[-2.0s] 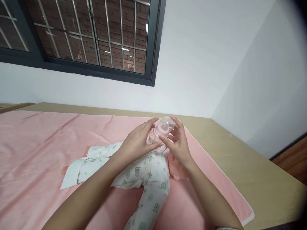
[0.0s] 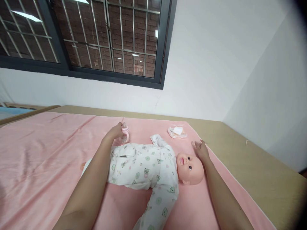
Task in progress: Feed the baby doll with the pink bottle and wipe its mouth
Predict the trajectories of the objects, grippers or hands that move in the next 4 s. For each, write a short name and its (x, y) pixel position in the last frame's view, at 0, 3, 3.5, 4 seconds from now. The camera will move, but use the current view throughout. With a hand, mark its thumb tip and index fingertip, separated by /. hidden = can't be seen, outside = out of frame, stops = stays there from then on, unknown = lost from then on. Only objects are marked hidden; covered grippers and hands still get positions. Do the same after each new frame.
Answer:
baby doll in white pajamas: (145, 166) (153, 169) hidden hidden
left hand: (124, 135)/(123, 127) (197, 144)/(197, 155) (196, 139)/(194, 149) (139, 115)/(141, 116)

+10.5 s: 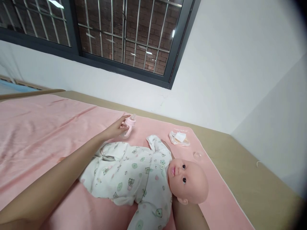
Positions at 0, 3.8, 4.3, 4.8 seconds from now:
baby doll in white pajamas: (136, 174) (141, 180) (145, 181) (145, 181)
white wipe: (180, 137) (180, 137) (185, 137) (178, 153)
right hand: (180, 190)/(174, 181) (187, 144)/(185, 142) (189, 142)/(187, 139) (194, 151)/(192, 148)

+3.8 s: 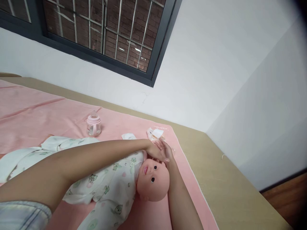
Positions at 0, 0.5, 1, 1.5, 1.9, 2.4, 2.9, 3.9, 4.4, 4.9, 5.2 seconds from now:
white wipe: (158, 133) (160, 133) (151, 149) (140, 155) (142, 154) (139, 145) (142, 165) (143, 170) (142, 168) (144, 164) (145, 163)
right hand: (163, 141)/(161, 139) (163, 139)/(162, 136) (156, 144)/(156, 141) (154, 150)/(144, 154) (154, 147)/(142, 148) (147, 151)/(138, 151) (157, 144)/(155, 146) (157, 148)/(156, 148) stops

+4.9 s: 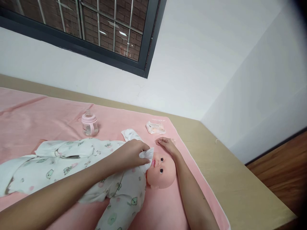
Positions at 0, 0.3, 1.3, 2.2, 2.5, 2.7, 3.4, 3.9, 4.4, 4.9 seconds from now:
white wipe: (147, 157) (149, 155) (150, 149) (154, 160) (153, 158) (153, 156) (152, 163) (151, 162) (148, 165) (147, 167)
left hand: (144, 159)/(137, 155) (147, 156)/(147, 160) (147, 150)/(146, 156) (150, 159)/(149, 165) (148, 157)/(148, 164) (149, 156)/(149, 163) (148, 168)/(144, 167) (149, 163)/(149, 157) (147, 163)/(153, 160) (150, 161)/(148, 162)

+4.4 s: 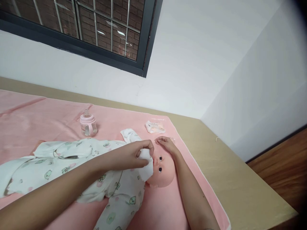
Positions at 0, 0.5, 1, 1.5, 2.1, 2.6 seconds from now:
white wipe: (146, 164) (146, 166) (146, 169) (145, 166) (146, 159) (147, 158)
left hand: (145, 162)/(151, 159) (148, 160)/(146, 161) (147, 164)/(147, 163) (143, 161)/(149, 157) (141, 158)/(148, 155) (142, 156)/(147, 153)

